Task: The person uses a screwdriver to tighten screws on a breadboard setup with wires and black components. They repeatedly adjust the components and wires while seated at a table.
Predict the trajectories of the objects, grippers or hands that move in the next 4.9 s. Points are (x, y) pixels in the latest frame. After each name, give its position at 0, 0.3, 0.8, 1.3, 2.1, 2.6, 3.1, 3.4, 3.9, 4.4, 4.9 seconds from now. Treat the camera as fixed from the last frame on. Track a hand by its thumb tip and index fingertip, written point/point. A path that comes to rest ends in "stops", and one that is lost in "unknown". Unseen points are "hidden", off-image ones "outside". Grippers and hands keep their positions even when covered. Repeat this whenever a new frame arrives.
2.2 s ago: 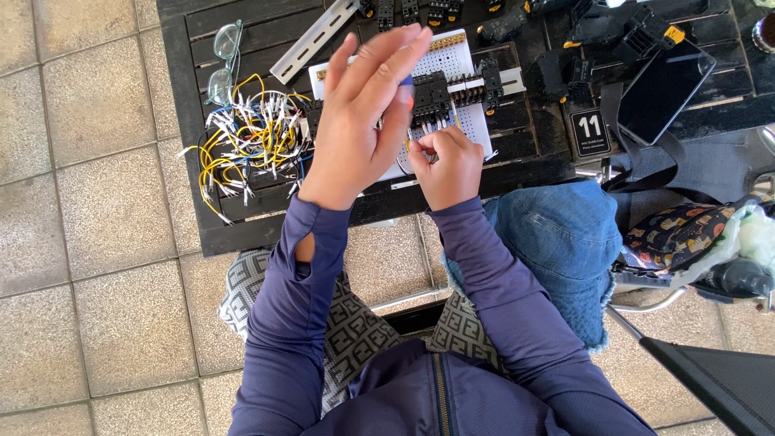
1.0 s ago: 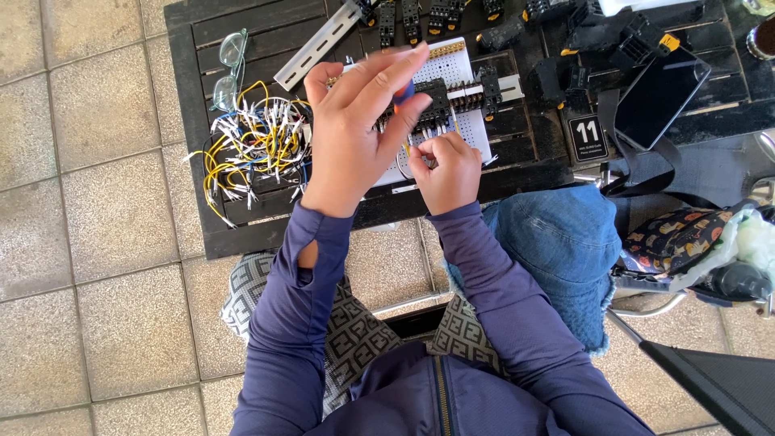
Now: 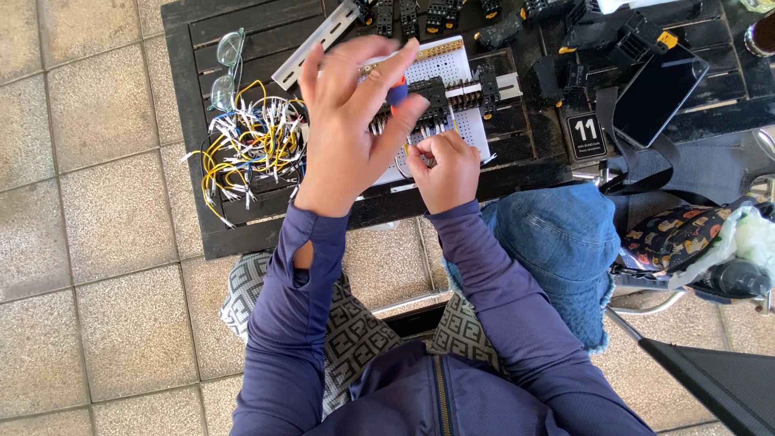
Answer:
blue and orange screwdriver: (397, 96) (403, 97) (396, 85) (397, 91) (404, 91) (458, 91) (475, 74) (480, 71) (494, 64) (484, 69) hidden
yellow wire with white ends: (406, 149) (405, 149) (408, 149) (406, 149) (443, 157) (443, 157) (443, 157) (443, 157) (433, 163) stops
left hand: (403, 87)/(416, 53) (393, 83)/(415, 44) (400, 94)/(411, 44) (417, 87)/(421, 53) (402, 86)/(413, 50) (453, 92)/(464, 70) (467, 73)/(484, 43) (478, 73)/(497, 40) (512, 76)/(509, 29) (491, 69)/(506, 23) (494, 72)/(521, 4)
right hand: (414, 149)/(423, 159) (414, 149)/(423, 160) (415, 149)/(424, 160) (414, 150)/(423, 160) (477, 154)/(505, 143) (485, 157)/(508, 136) (485, 166)/(498, 145) (472, 151)/(494, 133) (468, 130)/(464, 124) (469, 130)/(464, 127) (470, 130)/(470, 140)

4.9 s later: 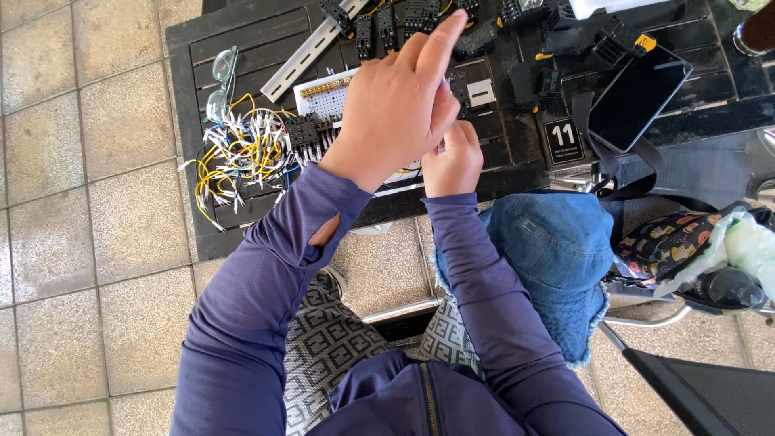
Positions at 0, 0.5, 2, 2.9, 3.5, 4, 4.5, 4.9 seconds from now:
blue and orange screwdriver: hidden hidden (427, 78) (422, 66) (428, 73) (435, 70) (415, 50) (104, 97)
yellow wire with white ends: (409, 169) (408, 169) (408, 168) (409, 168) (408, 169) (409, 170) (405, 170) (389, 168)
left hand: (446, 82)/(461, 18) (444, 63)/(441, 30) (429, 55)/(436, 17) (410, 57)/(422, 12) (435, 53)/(445, 34) (429, 52)/(454, 20) (392, 31)/(390, 29) (81, 141)/(105, 102)
right hand: (443, 138)/(442, 147) (441, 134)/(434, 133) (437, 128)/(439, 109) (438, 127)/(442, 108) (437, 128)/(441, 109) (438, 128)/(441, 109) (436, 128)/(441, 110) (430, 131)/(425, 108)

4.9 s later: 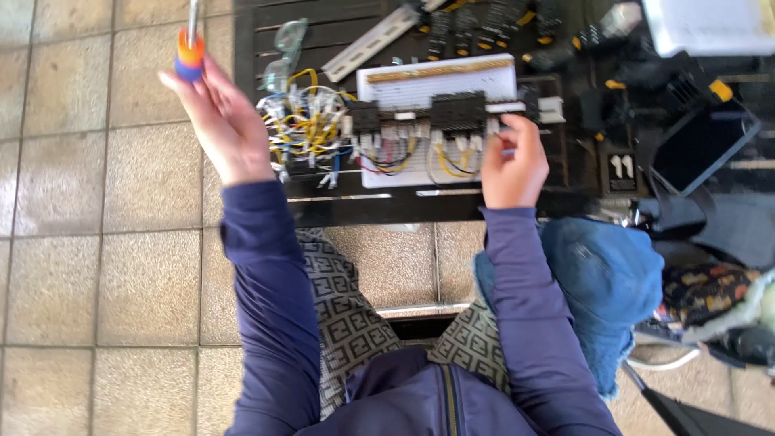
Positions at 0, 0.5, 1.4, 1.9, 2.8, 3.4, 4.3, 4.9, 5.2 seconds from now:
blue and orange screwdriver: (190, 48) (206, 59) (239, 53) (275, 68) (424, 112) (456, 98) (465, 109) (459, 88) (455, 90)
yellow wire with white ends: hidden (313, 146) (326, 114) (465, 130) (449, 149) (450, 146) hidden hidden hidden
left hand: (164, 89)/(185, 53) (160, 89)/(186, 70) (188, 73)/(213, 59) (219, 72)/(229, 59) (417, 116)/(406, 81) (459, 96)/(464, 63) (454, 106)/(484, 82) (464, 99)/(476, 56) (481, 90)/(471, 55)
right hand: (502, 143)/(503, 120) (325, 167)/(316, 155) (325, 91)/(326, 90) (468, 121)/(466, 122) (462, 148)/(459, 152) (457, 145)/(458, 159) stops

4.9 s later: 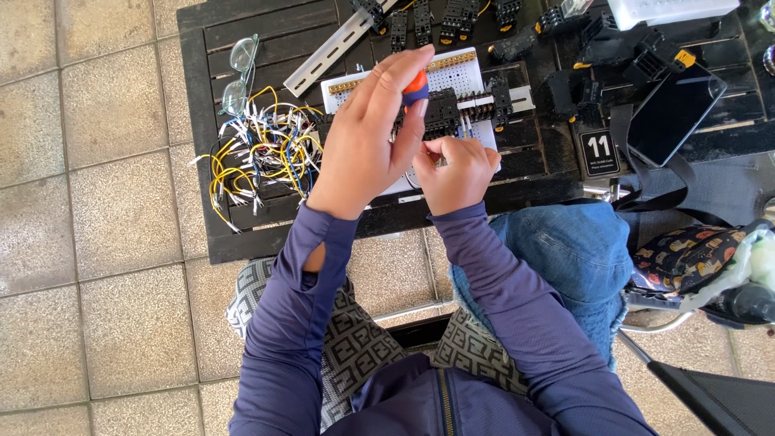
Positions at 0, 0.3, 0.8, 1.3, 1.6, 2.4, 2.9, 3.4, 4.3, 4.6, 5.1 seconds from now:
blue and orange screwdriver: (415, 91) (412, 92) (414, 88) (404, 86) (412, 92) (410, 90) (403, 95) (409, 94) (403, 84) stops
yellow wire with white ends: hidden hidden hidden hidden hidden (425, 156) (429, 168) (440, 181) (423, 165) stops
left hand: (423, 101)/(428, 55) (439, 89)/(422, 54) (437, 85)/(426, 36) (419, 82)/(418, 48) (424, 88)/(425, 47) (415, 84)/(420, 47) (402, 92)/(417, 55) (400, 94)/(428, 54) (405, 89)/(421, 44) stops
right hand: (427, 150)/(429, 158) (426, 148)/(427, 160) (425, 154)/(421, 153) (424, 146)/(421, 139) (425, 148)/(429, 132) (425, 150)/(423, 140) (456, 160)/(444, 153) (448, 180)/(445, 203) (435, 151)/(438, 147) (433, 158)/(437, 161) (431, 158)/(436, 162)

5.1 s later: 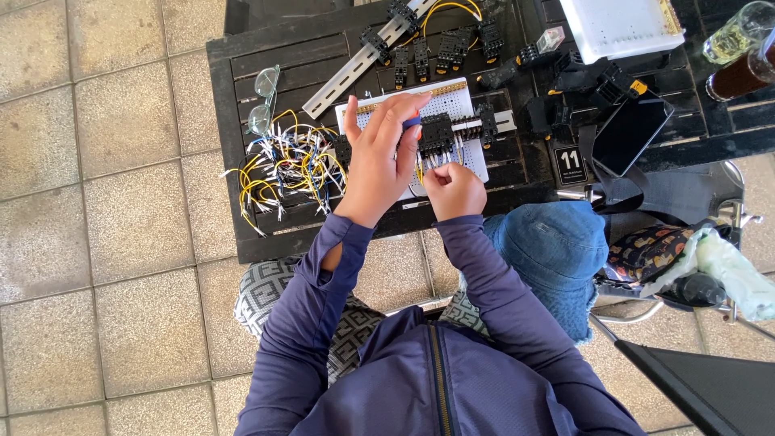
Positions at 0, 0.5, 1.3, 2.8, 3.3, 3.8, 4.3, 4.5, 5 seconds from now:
blue and orange screwdriver: (413, 122) (413, 125) (425, 130) hidden hidden hidden (407, 128) (338, 142) (229, 161)
left hand: (414, 126)/(426, 98) (417, 129)/(428, 99) (432, 133)/(442, 104) (451, 133)/(455, 101) (441, 131)/(457, 95) (441, 130)/(454, 90) (378, 121)/(375, 94) (294, 135)/(288, 113) (205, 175)/(205, 156)
right hand: (430, 173)/(434, 176) (430, 173)/(433, 175) (429, 169)/(434, 173) (432, 170)/(434, 178) (443, 180)/(440, 186) (429, 169)/(436, 182) (408, 198)/(418, 167) (410, 202)/(420, 168) (452, 171)/(489, 140)

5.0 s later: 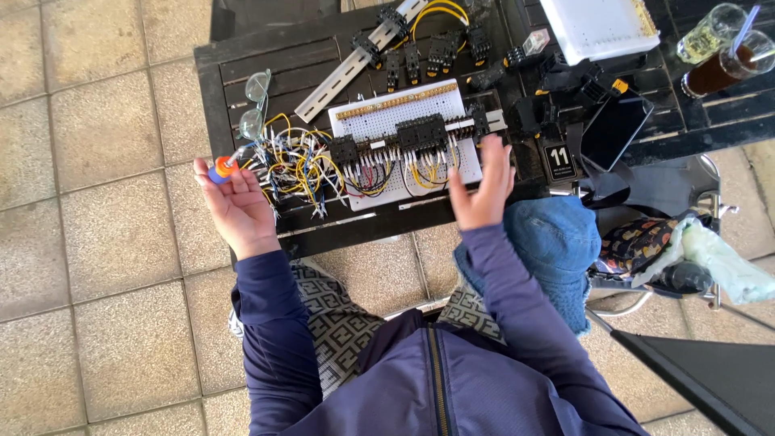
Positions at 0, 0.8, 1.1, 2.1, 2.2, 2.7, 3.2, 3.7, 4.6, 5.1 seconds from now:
blue and orange screwdriver: (224, 167) (211, 169) (213, 172) (293, 172) (302, 177) (329, 169) (413, 143) (430, 145) hidden hidden
left hand: (200, 181)/(199, 163) (189, 184)/(190, 167) (189, 186)/(192, 169) (253, 181)/(245, 162) (260, 183)/(251, 164) (286, 169)/(278, 152) (403, 140)/(403, 120) (428, 141)/(435, 122) (445, 127)/(458, 100) (437, 131)/(458, 91)
right hand: (449, 172)/(484, 140) (363, 213)/(349, 199) (314, 198)/(307, 200) (434, 171)/(433, 176) (434, 172)/(431, 177) (433, 171)/(430, 176) (430, 171)/(429, 178) (429, 170)/(428, 176) (426, 168)/(426, 172) (431, 170)/(429, 177)

